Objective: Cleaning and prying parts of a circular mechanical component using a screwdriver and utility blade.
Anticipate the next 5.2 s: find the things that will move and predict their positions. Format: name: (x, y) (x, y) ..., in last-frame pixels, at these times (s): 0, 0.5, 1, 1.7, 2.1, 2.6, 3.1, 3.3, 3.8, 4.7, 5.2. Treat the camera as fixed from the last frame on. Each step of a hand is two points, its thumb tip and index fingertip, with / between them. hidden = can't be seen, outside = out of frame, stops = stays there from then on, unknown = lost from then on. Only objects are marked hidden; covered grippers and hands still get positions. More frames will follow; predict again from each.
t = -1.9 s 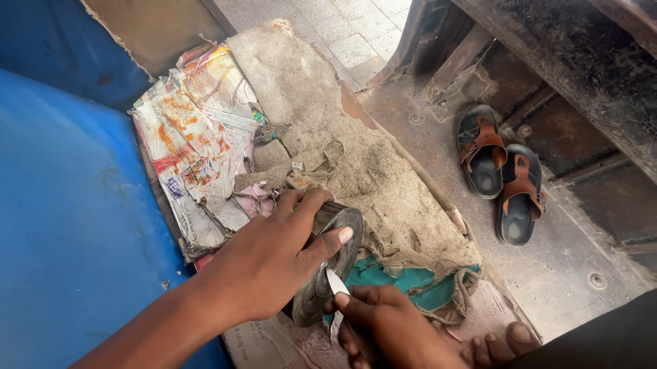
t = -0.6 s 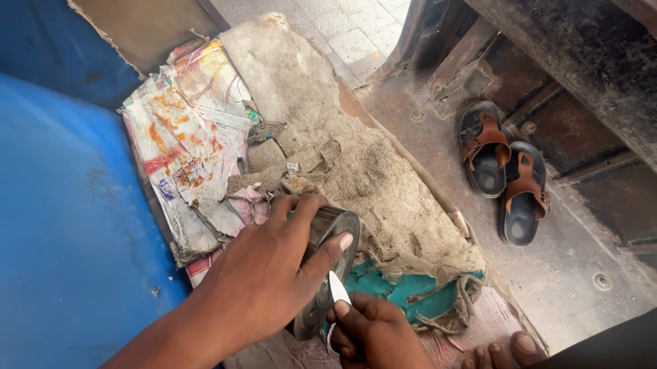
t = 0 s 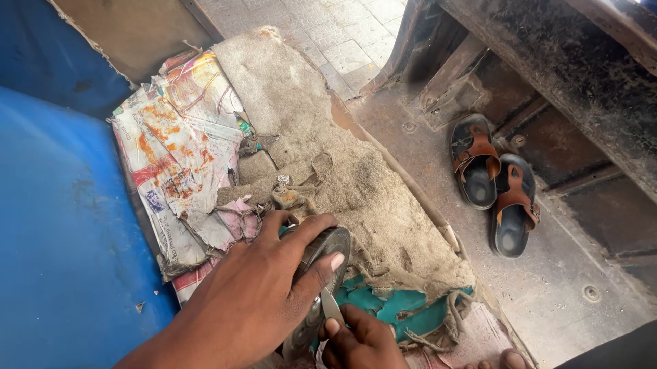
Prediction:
round metal cylinder head: (316, 291) (315, 291) (314, 291) (314, 291) (313, 289) (313, 287) (316, 289) (318, 292) (313, 290) (298, 281) (296, 281)
black-handled knife: (332, 311) (334, 304) (341, 296) (335, 294) (341, 297) (322, 306) (340, 302) (334, 310) (466, 354) (426, 363) (433, 339)
left hand: (329, 262)/(323, 218) (327, 264)/(323, 215) (327, 263)/(324, 219) (325, 261)/(317, 218) (323, 256)/(318, 214) (323, 257)/(319, 217) (326, 260)/(320, 218) (326, 256)/(317, 219) (310, 242)/(277, 220) (294, 221)/(269, 219) (292, 219)/(262, 210)
right hand: (328, 320)/(320, 328) (332, 313)/(325, 324) (330, 305)/(328, 314) (339, 303)/(333, 311) (355, 311)/(348, 282) (357, 326)/(322, 300) (343, 311)/(360, 302) (333, 318)/(353, 307) (380, 290)/(373, 275) (341, 312)/(335, 277) (341, 300)/(337, 286)

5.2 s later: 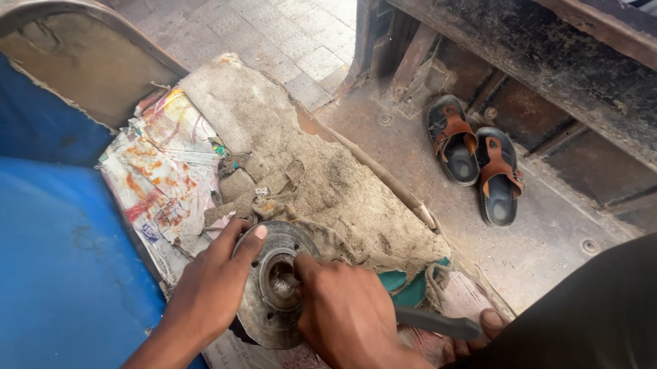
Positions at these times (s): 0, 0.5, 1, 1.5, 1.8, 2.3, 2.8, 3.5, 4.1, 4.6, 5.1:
black-handled knife: (400, 316) (288, 290) (281, 297) (297, 297) (307, 296) (319, 307) (309, 293) (323, 291) (319, 286) (318, 280) (314, 282)
left hand: (262, 229)/(240, 225) (264, 231)/(252, 232) (270, 236)/(257, 229) (275, 243)/(257, 226) (283, 252)/(255, 224) (284, 257)/(261, 222) (292, 260)/(261, 229) (289, 364)/(288, 223) (307, 335)/(288, 211) (302, 336)/(289, 213) (302, 336)/(288, 213)
right hand: (315, 294)/(310, 283) (295, 298)/(298, 285) (290, 306)/(296, 294) (300, 318)/(299, 292) (304, 305)/(310, 283) (312, 314)/(306, 298) (312, 304)/(323, 288) (327, 304)/(330, 289) (325, 295)/(328, 284) (329, 289)/(331, 279) (323, 291)/(328, 285)

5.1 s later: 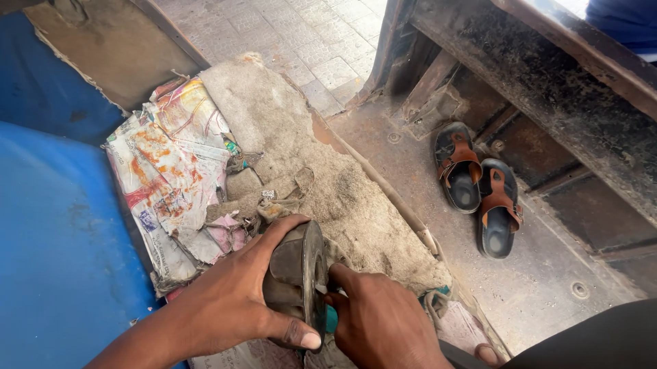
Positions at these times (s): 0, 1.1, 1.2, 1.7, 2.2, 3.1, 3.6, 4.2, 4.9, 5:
round metal cylinder head: (297, 282) (297, 280) (299, 280) (295, 279) (296, 278) (297, 282) (298, 283) (290, 291) (287, 276) (285, 273)
black-handled knife: (324, 291) (328, 281) (328, 281) (331, 280) (410, 282) (425, 310) (349, 261) (354, 293) (322, 300) (320, 317)
left hand: (314, 348)/(306, 218) (317, 343)/(301, 217) (319, 345)/(302, 218) (318, 344)/(302, 216) (320, 347)/(303, 213) (306, 344)/(308, 218) (276, 340)/(306, 217) (290, 314)/(296, 219) (289, 276)/(286, 212) (284, 282)/(282, 213)
right hand: (333, 302)/(338, 296) (334, 289)/(331, 283) (337, 290)/(334, 275) (338, 288)/(330, 278) (349, 290)/(336, 270) (357, 264)/(353, 263) (359, 277)/(367, 271) (367, 299)/(365, 287) (326, 316)/(344, 322) (322, 327)/(343, 319)

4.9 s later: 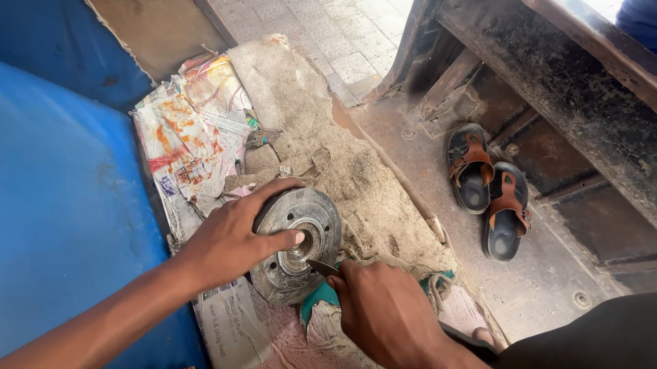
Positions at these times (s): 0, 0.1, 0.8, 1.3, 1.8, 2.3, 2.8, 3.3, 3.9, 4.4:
round metal cylinder head: (296, 244) (294, 243) (296, 228) (295, 229) (301, 227) (301, 232) (309, 225) (303, 235) (284, 237) (286, 236)
black-handled knife: (326, 270) (324, 286) (334, 260) (321, 255) (334, 242) (329, 245) (326, 251) (338, 245) (300, 233) (305, 233)
left hand: (298, 242)/(298, 186) (293, 249)/(294, 189) (290, 236)/(257, 175) (289, 260)/(285, 181) (297, 257)/(258, 177) (293, 265)/(256, 178) (300, 260)/(259, 178) (303, 243)/(257, 186) (269, 207)/(244, 201) (280, 215)/(260, 208)
right hand: (330, 284)/(345, 292) (325, 294)/(344, 290) (352, 266)/(347, 261) (325, 255)/(325, 255) (347, 247)/(341, 245) (329, 249)/(336, 255) (331, 251)/(330, 258) (341, 251)/(347, 250) (310, 238)/(318, 245) (313, 237)/(328, 248)

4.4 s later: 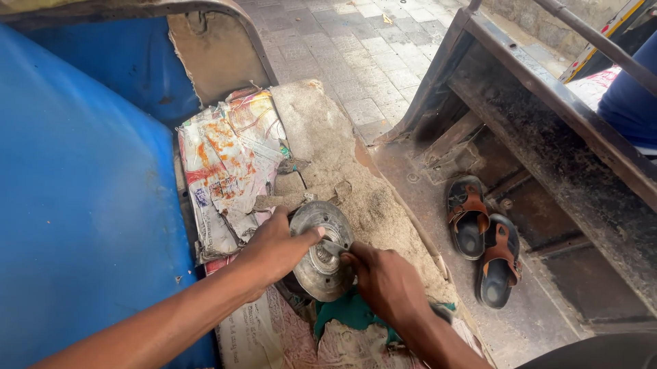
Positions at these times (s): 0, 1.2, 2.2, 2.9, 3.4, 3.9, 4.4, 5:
round metal cylinder head: (321, 250) (327, 252) (327, 249) (340, 255) (327, 251) (319, 246) (326, 245) (325, 244)
black-handled knife: (337, 250) (352, 258) (370, 256) (355, 265) (372, 243) (354, 253) (367, 256) (364, 248)
left hand: (322, 230)/(297, 223) (325, 232)/(288, 209) (325, 233)/(288, 207) (337, 289)/(315, 199) (330, 235)/(312, 202) (303, 300)/(320, 195) (320, 299)/(317, 193) (309, 296)/(317, 194)
right hand: (345, 254)/(355, 267) (372, 274)/(365, 274) (384, 268)/(378, 254) (379, 278)/(364, 265) (373, 256)/(381, 250) (389, 285)/(363, 252) (408, 295)/(379, 255) (405, 288)/(373, 246)

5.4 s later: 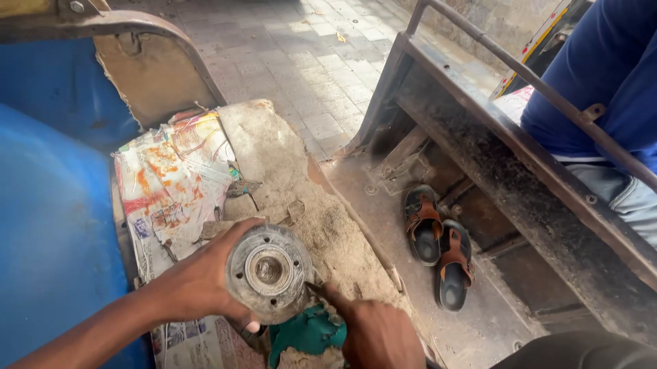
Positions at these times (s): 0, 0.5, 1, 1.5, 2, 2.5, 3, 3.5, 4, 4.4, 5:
round metal cylinder head: (269, 273) (261, 284) (254, 282) (255, 282) (261, 279) (262, 274) (261, 272) (258, 283) (252, 280) (266, 278) (263, 277)
black-handled knife: (319, 292) (305, 276) (297, 289) (298, 281) (302, 280) (298, 303) (296, 289) (302, 287) (310, 281) (315, 279) (312, 297)
left hand: (258, 329)/(261, 218) (229, 345)/(258, 225) (240, 350)/(248, 228) (251, 350)/(239, 233) (251, 349)/(237, 231) (256, 343)/(240, 228) (251, 350)/(243, 224) (240, 361)/(248, 228) (247, 351)/(231, 232) (268, 357)/(241, 232) (240, 343)/(244, 220)
right hand: (364, 324)/(326, 284) (334, 299)/(313, 276) (327, 304)/(291, 276) (323, 311)/(296, 281) (327, 302)/(285, 274) (323, 322)/(291, 288) (311, 298)/(295, 279) (321, 307)/(303, 287) (313, 307)/(296, 283) (319, 291)/(316, 280) (332, 307)/(324, 294)

